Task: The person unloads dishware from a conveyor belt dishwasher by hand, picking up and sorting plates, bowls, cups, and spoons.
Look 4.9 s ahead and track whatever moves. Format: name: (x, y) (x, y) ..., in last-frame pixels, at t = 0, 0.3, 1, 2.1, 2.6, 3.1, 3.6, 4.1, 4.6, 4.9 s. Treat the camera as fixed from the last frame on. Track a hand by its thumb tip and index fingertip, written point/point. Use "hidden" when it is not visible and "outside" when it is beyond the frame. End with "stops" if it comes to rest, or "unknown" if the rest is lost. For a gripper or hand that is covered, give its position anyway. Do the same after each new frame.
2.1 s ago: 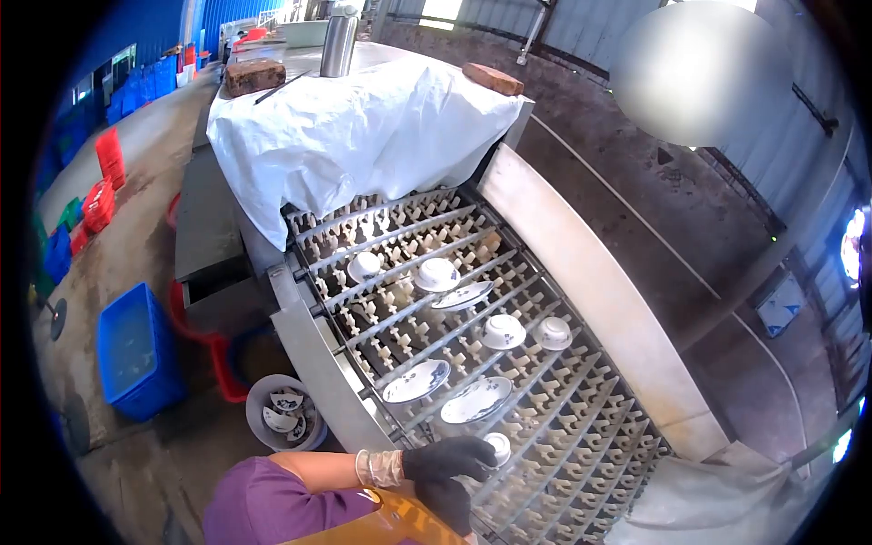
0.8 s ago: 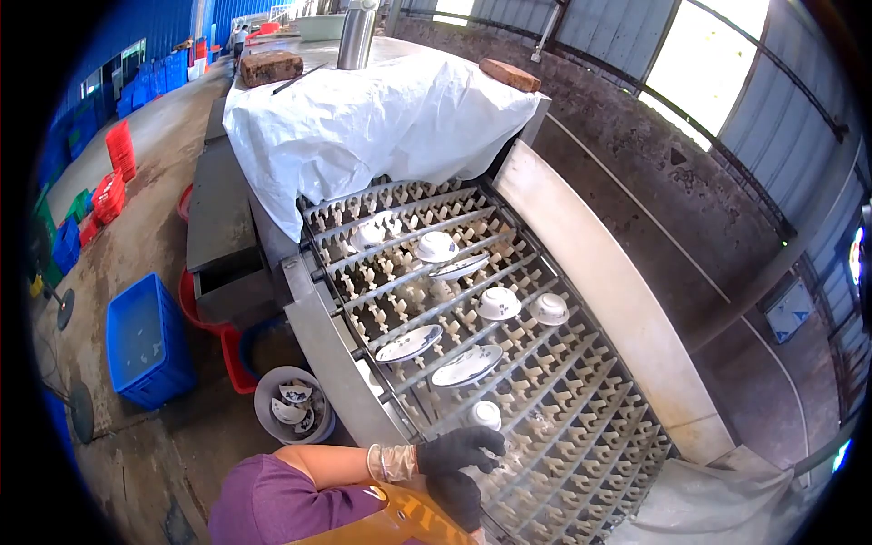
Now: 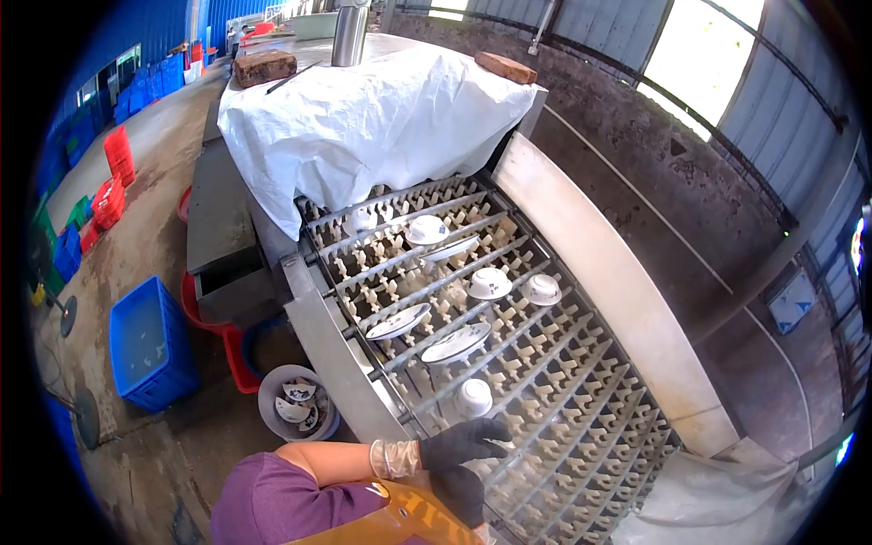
left hand: (492, 458)/(506, 437) (495, 463)/(511, 442) (501, 461)/(511, 422) (509, 482)/(531, 443) (521, 491)/(540, 456) (525, 504)/(549, 480) (531, 510)/(556, 486) (536, 511)/(554, 491) (542, 515)/(551, 500) (544, 523)/(555, 510)
right hand: (431, 476)/(436, 470) (438, 482)/(441, 477) (453, 494)/(452, 485) (479, 511)/(478, 505) (487, 523)/(487, 514) (494, 530)/(493, 524) (504, 536)/(503, 532) (509, 542)/(506, 535) outside (656, 495)/(668, 493)

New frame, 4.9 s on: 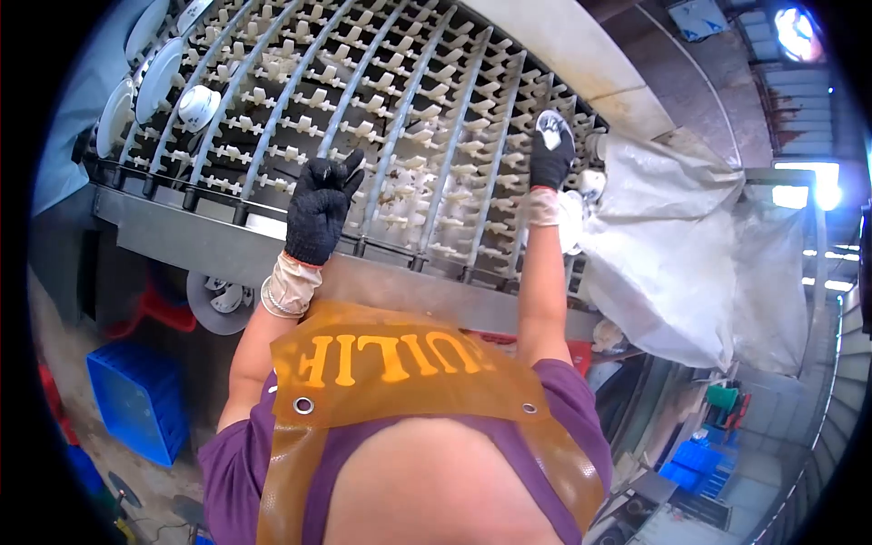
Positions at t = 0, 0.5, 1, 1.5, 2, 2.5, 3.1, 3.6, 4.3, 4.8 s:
blue-patterned white plate: (550, 129) (546, 124) (533, 121) stops
blue-patterned white plate: (572, 221) (572, 221) (547, 222) (504, 185) (474, 191) stops
blue-patterned white plate: hidden hidden hidden (572, 230) (567, 225) (529, 208) stops
small white cup: (591, 181) (591, 181) (591, 181) (591, 181) (591, 181) (596, 190) (547, 167) stops
small white cup: hidden hidden (595, 134) (595, 134) (595, 134) (595, 134) (598, 132) (556, 123) stops
small white cup: hidden hidden hidden hidden hidden hidden hidden hidden (611, 163) (583, 148)
left hand: (339, 201)/(331, 173) (354, 210)/(344, 176) (377, 224)/(369, 187) (398, 229)/(397, 201) (411, 233)/(409, 209) (431, 235)/(431, 214) (474, 251)/(477, 238) (480, 248)/(486, 233) (475, 234)/(476, 213) (421, 250)/(432, 220)
right hand: (534, 132)/(553, 129) (558, 138)/(575, 126) (556, 204)/(575, 195) (513, 218)/(504, 217) (575, 223)/(593, 224) (566, 183)/(580, 177) (585, 143)/(587, 134) (581, 126)/(585, 123) (624, 165)/(627, 160) (619, 187)/(625, 185)

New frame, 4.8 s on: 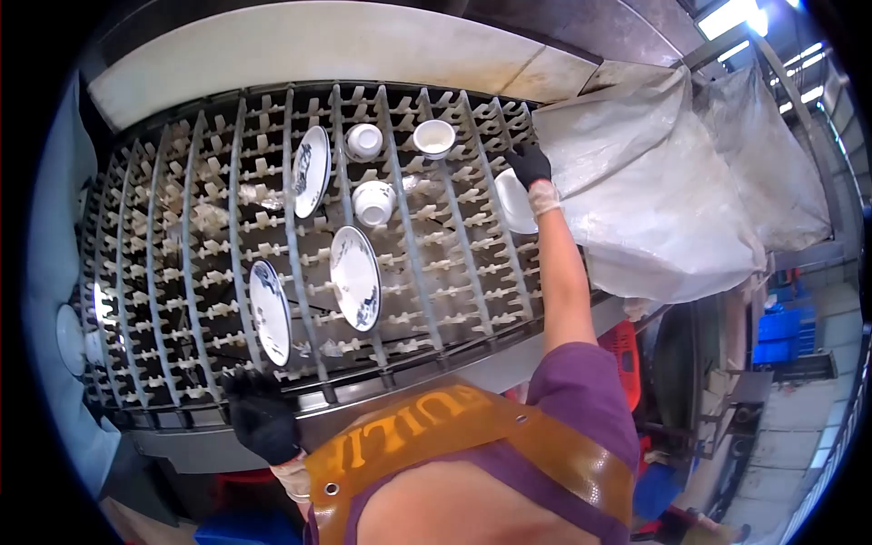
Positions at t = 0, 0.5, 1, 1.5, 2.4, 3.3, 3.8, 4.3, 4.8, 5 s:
small white cup: (433, 138) (423, 131) (410, 147) stops
blue-patterned white plate: (515, 200) (515, 200) (517, 189) (464, 131) stops
blue-patterned white plate: hidden hidden hidden (515, 177) (440, 230) stops
blue-patterned white plate: hidden hidden hidden hidden hidden (569, 177) (570, 165) (514, 176) (498, 212) (480, 222)
left hand: (236, 413)/(230, 379) (257, 412)/(243, 373) (270, 408)/(257, 370) (286, 410)/(271, 372) (328, 392)/(316, 353) (441, 327)/(445, 314) (478, 316)/(479, 309) (491, 310)/(491, 293) (491, 308)/(496, 299) (484, 309)/(487, 299)
right hand: (503, 151)/(514, 142) (416, 148)/(407, 137) (506, 169)/(518, 147) (520, 178)/(516, 156) (505, 124)/(500, 117) (562, 179)/(573, 165) (590, 158)/(592, 151) (533, 206)/(528, 196) (511, 188)/(505, 173) (526, 162)/(524, 148)

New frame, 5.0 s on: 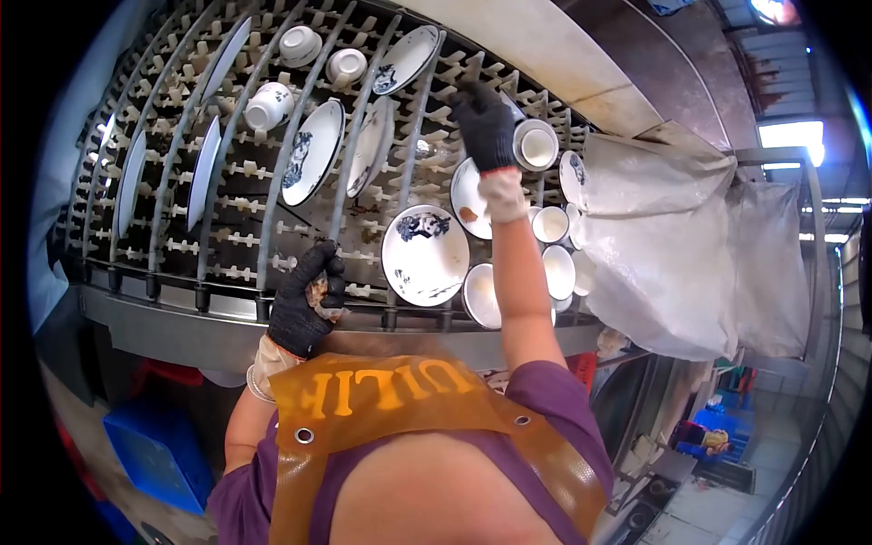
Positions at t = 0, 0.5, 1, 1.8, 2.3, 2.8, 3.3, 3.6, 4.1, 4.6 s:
small white cup: (510, 108) (444, 115) stops
small white cup: (537, 143) (532, 146) (487, 107) stops
patterned plate with orange stain: (471, 199) (471, 199) (471, 199) (515, 160) (508, 162) (498, 164) (488, 172) stops
blue-patterned white plate: (425, 255) (425, 255) (425, 255) (425, 255) (454, 236) (440, 218) stops
blue-patterned white bowl: (482, 296) (482, 296) (482, 296) (482, 296) (482, 296) (482, 296) (482, 296) (492, 271) (494, 260) (494, 260)
small white cup: hidden hidden hidden hidden (562, 233) (562, 233) (562, 233) (562, 233) (549, 183) (508, 181)
blue-patterned white plate: (528, 243) (528, 243) (528, 243) (528, 243) (528, 243) (528, 243) (528, 243) (528, 243) (528, 243) (560, 226)
left hand: (317, 261)/(330, 251) (337, 276)/(344, 261) (358, 279)/(365, 261) (380, 296)/(368, 260) (385, 289)/(385, 261) (393, 278)/(404, 264) (409, 283)/(420, 264) (415, 283)/(427, 263) (432, 283)/(445, 268) (456, 286)/(469, 270)
right hand: (455, 105)/(462, 91) (523, 110)/(537, 101) (536, 119)/(550, 95) (537, 149)/(540, 145) (492, 215)/(485, 196) (521, 153)/(522, 137) (494, 247)/(486, 225) (518, 285)/(516, 267) (559, 206)/(566, 186) (577, 212)/(575, 198)

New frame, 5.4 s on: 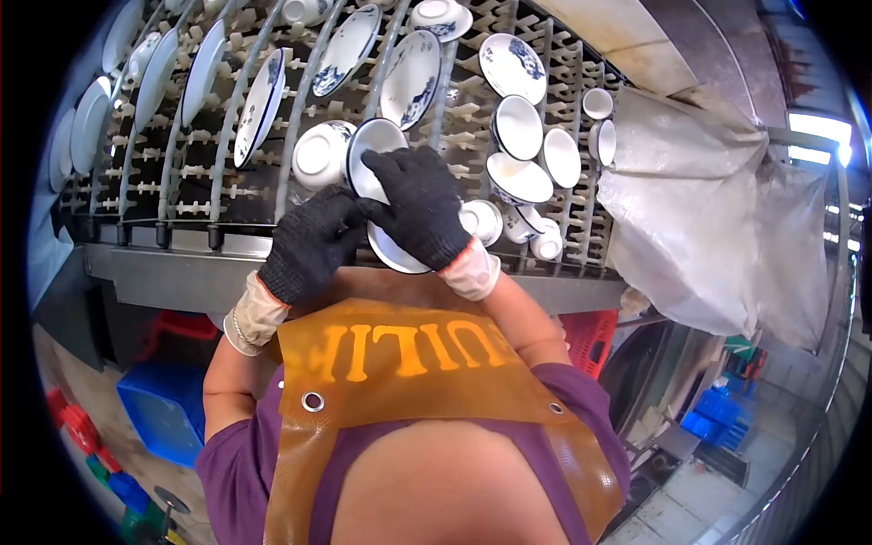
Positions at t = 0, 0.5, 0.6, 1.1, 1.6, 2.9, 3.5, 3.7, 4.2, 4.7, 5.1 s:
blue-patterned white bowl: (396, 249) (396, 249) (396, 249) (396, 249) (396, 249) (411, 234) (388, 223) (396, 213) (424, 190) stops
blue-patterned white plate: (410, 79) (410, 79) (410, 79) (410, 79) (398, 70) (410, 99) stops
blue-patterned white bowl: (376, 158) (459, 166) (472, 152) (467, 156) stops
blue-patterned white plate: (512, 68) (512, 68) (512, 68) (516, 47) (491, 22) stops
blue-patterned white bowl: (518, 127) (518, 127) (518, 127) (518, 127) (514, 119) (487, 85) stops
shallow white bowl: (560, 157) (560, 157) (560, 157) (560, 157) hidden (537, 95) (527, 89) stops
blue-patterned white bowl: (519, 178) (519, 178) (519, 178) (519, 178) (519, 178) hidden (560, 156) (545, 144) (519, 163) stops
dark-rimmed white cup: (522, 221) (522, 221) (522, 221) (522, 221) (522, 221) (522, 221) (522, 221) (522, 221) (547, 204) (543, 196) (543, 196)
blue-patterned white bowl: (602, 142) (602, 142) (602, 142) (602, 142) (602, 142) (602, 142) (602, 142) (602, 142) (602, 142) (581, 138) (563, 144)
left hand: (360, 235)/(371, 210) (361, 200)/(364, 179) (377, 183)/(383, 156) (381, 190)/(385, 171) (376, 137)/(388, 110) (392, 281)/(401, 241) (383, 197)/(384, 182) (390, 190)/(393, 159) (391, 227)/(394, 180) (480, 255)/(507, 202) (480, 257)/(492, 203)
right hand: (360, 204)/(375, 158) (481, 150)/(478, 138) (505, 131)/(499, 120) (543, 42)/(552, 36) (513, 119)/(519, 93) (536, 140)/(550, 125) (550, 172)/(553, 146) (577, 151)/(583, 135) (564, 205)/(565, 184) (598, 143)/(597, 135) (588, 114)/(590, 105)

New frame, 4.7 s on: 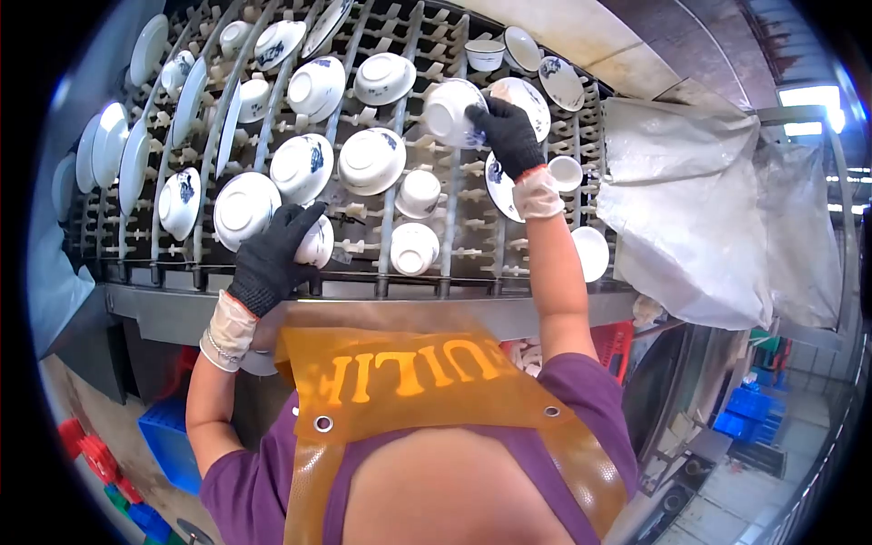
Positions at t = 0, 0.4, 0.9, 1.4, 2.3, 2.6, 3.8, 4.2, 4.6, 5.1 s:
blue-patterned white bowl: (455, 113) (438, 127) stops
small white cup: (315, 240) (311, 242) (357, 246) (364, 246) (358, 244) stops
small white cup: (484, 54) (484, 54) (451, 49) (432, 66) stops
shallow white bowl: (520, 49) (520, 49) (520, 49) (504, 41) (492, 48) (492, 48) (492, 48) hidden hidden hidden
blue-patterned white plate: (523, 106) (523, 106) (523, 106) (523, 106) (502, 100) (489, 97) stops
blue-patterned white plate: (505, 187) (505, 187) (505, 187) (505, 187) (505, 187) (523, 191) (485, 201) stops
small white cup: (564, 173) (564, 173) (564, 173) (564, 173) (564, 173) (562, 171) (555, 166) (518, 171) stops
blue-patterned white bowl: (589, 253) (589, 253) (589, 253) (589, 253) (589, 253) (589, 253) (589, 253) (587, 258) (572, 223) (557, 222)
small white cup: hidden hidden hidden (626, 174) (626, 174) (626, 174) (626, 174) (626, 174) (626, 174) (596, 176)
left hand: (311, 271)/(320, 206) (314, 275)/(314, 211) (357, 272)/(351, 214) (394, 233)/(391, 206) (348, 218)/(364, 215) (320, 250)/(345, 242) (378, 250)/(397, 241) (390, 256)/(413, 240) (395, 259)/(407, 239) (428, 264)/(440, 245)
right hand: (471, 111)/(474, 103) (473, 85)/(476, 76) (480, 35)/(481, 33) (516, 32)/(526, 35) (534, 87)/(533, 83) (520, 157)/(519, 143) (560, 160)/(554, 139) (580, 246)/(582, 228) (590, 247)/(583, 241) (614, 170)/(613, 159)

